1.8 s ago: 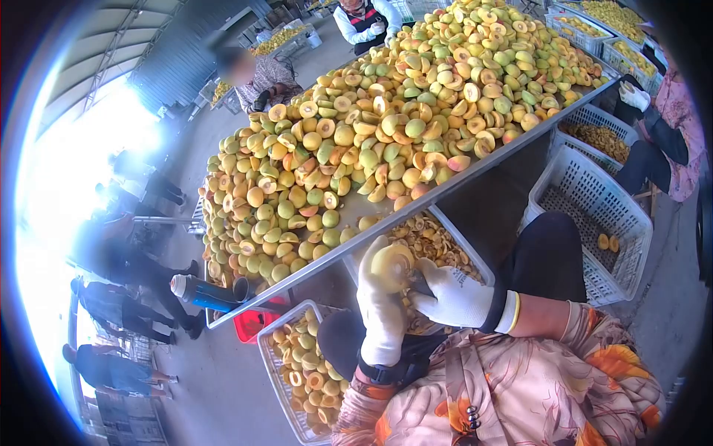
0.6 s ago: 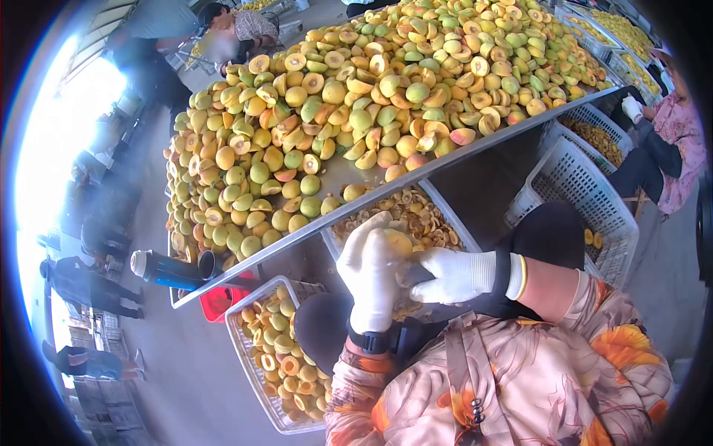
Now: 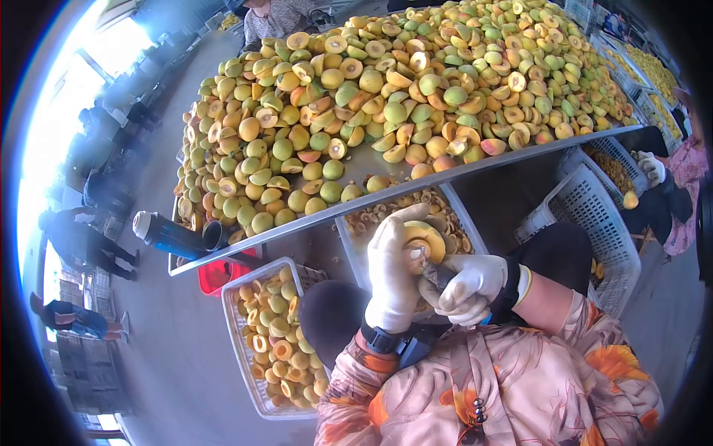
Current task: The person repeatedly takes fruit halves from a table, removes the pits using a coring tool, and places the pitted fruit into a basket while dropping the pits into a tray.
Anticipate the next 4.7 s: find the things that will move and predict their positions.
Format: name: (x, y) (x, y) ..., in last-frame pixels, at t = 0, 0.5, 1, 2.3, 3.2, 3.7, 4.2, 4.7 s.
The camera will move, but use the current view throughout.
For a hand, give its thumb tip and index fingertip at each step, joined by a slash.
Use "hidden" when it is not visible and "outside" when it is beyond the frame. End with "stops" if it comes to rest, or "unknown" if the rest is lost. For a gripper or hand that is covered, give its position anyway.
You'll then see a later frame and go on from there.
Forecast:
metal coring tool: (435, 273) (435, 275) (437, 290) (448, 276) (457, 224) (447, 264) (452, 282) (452, 273)
yellow peach half: (422, 244) (287, 316) (298, 393) hidden hidden hidden hidden hidden
yellow peach half: hidden hidden hidden hidden (404, 168) (433, 233) (438, 251) (453, 246)
left hand: (392, 221)/(423, 211) (255, 309)/(276, 293) (300, 388)/(285, 388) (278, 261)/(270, 255) (407, 164)/(404, 156) (413, 220)/(420, 203) (413, 231)/(423, 219) (434, 223)/(437, 212)
right hand: (446, 305)/(448, 305) (434, 292)/(432, 266) (437, 302)/(441, 285) (453, 285)/(451, 274) (455, 241)/(462, 229) (445, 279)/(452, 259) (443, 301)/(448, 275) (444, 293)/(439, 268)

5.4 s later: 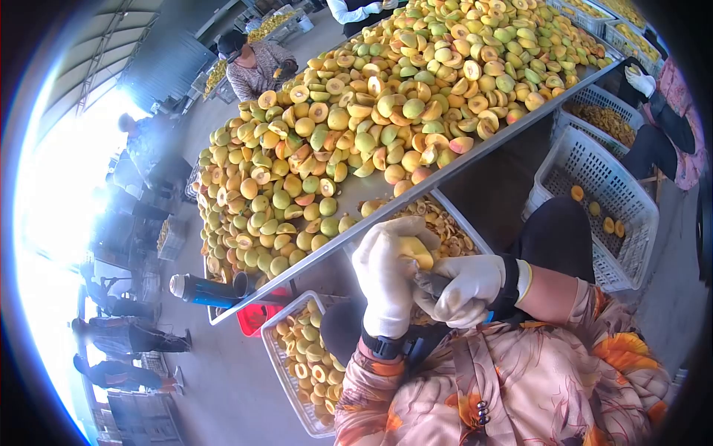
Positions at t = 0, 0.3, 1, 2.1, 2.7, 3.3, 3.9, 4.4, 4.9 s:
metal coring tool: (432, 283) (428, 282) (445, 266) (412, 273) (422, 305) (419, 293) (406, 282) (415, 280) (425, 264)
yellow peach half: (412, 253) (325, 298) hidden hidden hidden hidden hidden hidden hidden
yellow peach half: hidden hidden (314, 177) (383, 258) (400, 284) (396, 269) (385, 263) (391, 255) (401, 250)
left hand: (388, 234)/(413, 225) (333, 284)/(322, 280) (330, 188)/(325, 172) (368, 245)/(379, 226) (378, 280)/(387, 258) (364, 259)/(384, 245) (349, 254)/(379, 241) (366, 248)/(385, 234) (388, 237)/(401, 229)
right hand: (439, 313)/(445, 314) (433, 295)/(433, 284) (451, 271)/(451, 265) (411, 287)/(411, 268) (413, 324)/(404, 300) (412, 311)/(400, 300) (412, 306)/(392, 296) (423, 308)/(409, 302) (425, 286)/(417, 266)

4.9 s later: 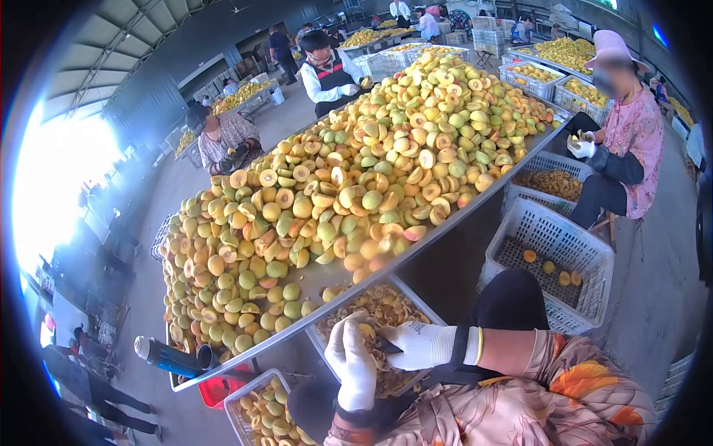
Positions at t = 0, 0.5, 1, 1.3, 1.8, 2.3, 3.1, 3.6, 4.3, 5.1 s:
metal coring tool: (385, 343) (388, 356) (389, 361) (383, 362) (397, 349) (394, 345) (375, 368) (375, 378) (374, 359) (375, 370)
yellow peach half: (363, 333) (366, 339) (374, 338) (337, 351) hidden hidden hidden hidden hidden hidden
yellow peach half: hidden hidden hidden hidden hidden hidden (347, 356) (353, 364) (333, 356) (348, 352)
left hand: (351, 323)/(362, 315) (344, 325)/(364, 321) (357, 328)/(377, 326) (328, 337)/(340, 329) (267, 348)/(253, 338) (297, 287)/(283, 277) (329, 352)/(333, 340) (329, 359)/(335, 352) (331, 348)/(336, 343) (319, 343)/(341, 334)
right hand: (387, 362)/(378, 345) (389, 381)/(378, 372) (393, 382)/(391, 383) (401, 386)/(402, 388) (403, 355)/(403, 347) (396, 351)/(399, 345) (373, 383)/(364, 364) (374, 395)/(368, 375) (379, 369)/(367, 357) (375, 387)/(358, 380)

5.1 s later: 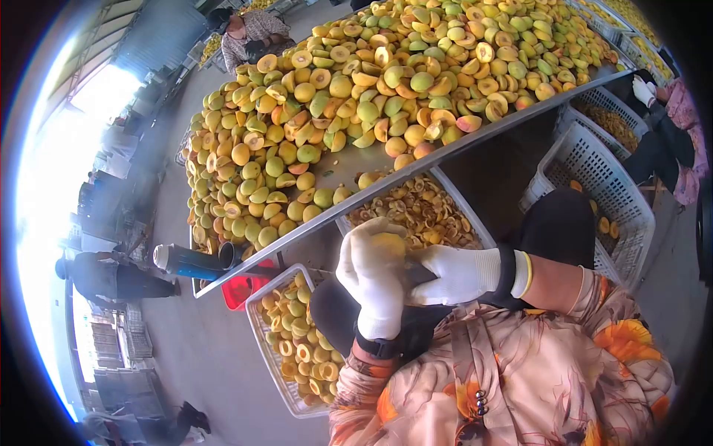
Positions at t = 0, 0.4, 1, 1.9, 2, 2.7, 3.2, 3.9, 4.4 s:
metal coring tool: (417, 273) (424, 276) (445, 264) (430, 247) (429, 249) (401, 261) (414, 290) (419, 275) (413, 289)
yellow peach half: (388, 246) (407, 249) (268, 365) hidden hidden hidden hidden hidden hidden
yellow peach half: hidden hidden hidden (266, 230) (266, 226) (365, 254) (384, 280) (393, 265) (392, 273)
left hand: (353, 231)/(381, 223) (383, 227)/(413, 230) (249, 358)/(262, 355) (274, 233)/(266, 228) (274, 232)/(266, 227) (336, 254)/(359, 223) (355, 277)/(375, 247) (387, 261)/(380, 241) (373, 261)/(384, 258)
right hand: (413, 295)/(394, 284) (430, 309)/(435, 305) (446, 274)/(447, 261) (428, 256)/(434, 244) (427, 258)/(434, 246) (400, 279)/(400, 255) (413, 308)/(416, 284) (420, 288)/(421, 287) (416, 302)/(418, 285)

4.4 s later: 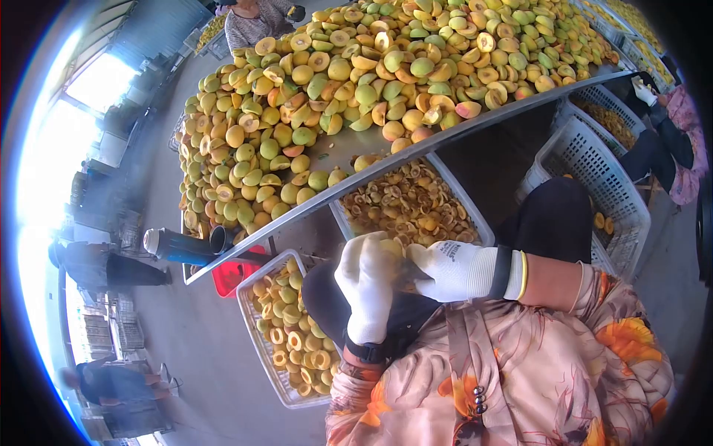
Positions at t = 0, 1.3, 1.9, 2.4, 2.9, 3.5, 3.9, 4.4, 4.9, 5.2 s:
metal coring tool: (411, 271) (412, 261) (425, 223) (436, 228) (429, 218) (418, 195) (419, 234) (411, 250) (412, 260) (420, 256)
yellow peach half: (390, 253) (369, 237) (269, 339) hidden hidden hidden hidden hidden hidden hidden
orange peach half: hidden hidden hidden (271, 119) (317, 144) (362, 211) (394, 235) (379, 240) (390, 232) (401, 229)
left hand: (370, 240)/(381, 238) (335, 220)/(369, 214) (272, 339)/(267, 343) (282, 112)/(266, 113) (320, 141)/(312, 139) (346, 201)/(353, 179) (402, 234)/(382, 204) (355, 230)/(366, 210) (367, 224)/(375, 210) (381, 214)/(392, 203)
right hand: (414, 284)/(416, 267) (437, 288)/(436, 286) (423, 236)/(428, 219) (436, 236)/(443, 230) (425, 224)/(430, 216) (411, 216)/(416, 191) (419, 239)/(422, 225) (408, 266)/(412, 247) (406, 278)/(395, 262) (424, 288)/(423, 286)

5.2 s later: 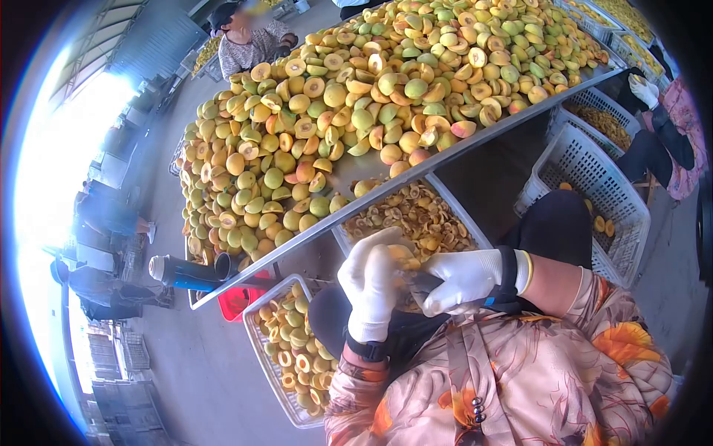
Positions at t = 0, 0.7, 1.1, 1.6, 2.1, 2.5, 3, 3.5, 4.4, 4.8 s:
metal coring tool: (422, 282) (423, 273) (425, 273) (409, 264) (427, 275) (434, 282) (428, 262) (427, 238) (416, 273) (414, 280)
orange peach half: (402, 259) (401, 252) (405, 248) (323, 286) (284, 420) hidden hidden hidden hidden hidden
orange-red peach half: (305, 172) (305, 172) (305, 172) (305, 172) (305, 172) (305, 172) (305, 172) (315, 162) (390, 253) (392, 255)
left hand: (383, 247)/(392, 233) (388, 242)/(395, 228) (393, 240)/(396, 219) (288, 280)/(321, 263) (272, 417)/(277, 418) (306, 401)/(300, 408) (284, 203)/(272, 188) (314, 164)/(304, 157) (362, 246)/(388, 234) (370, 249)/(381, 235)
right hand: (427, 313)/(425, 310) (432, 302)/(430, 299) (434, 302)/(432, 297) (422, 292)/(423, 285) (433, 289)/(430, 271) (433, 293)/(438, 279) (427, 273)/(431, 259) (425, 250)/(428, 237) (416, 292)/(421, 271) (411, 296)/(414, 277)

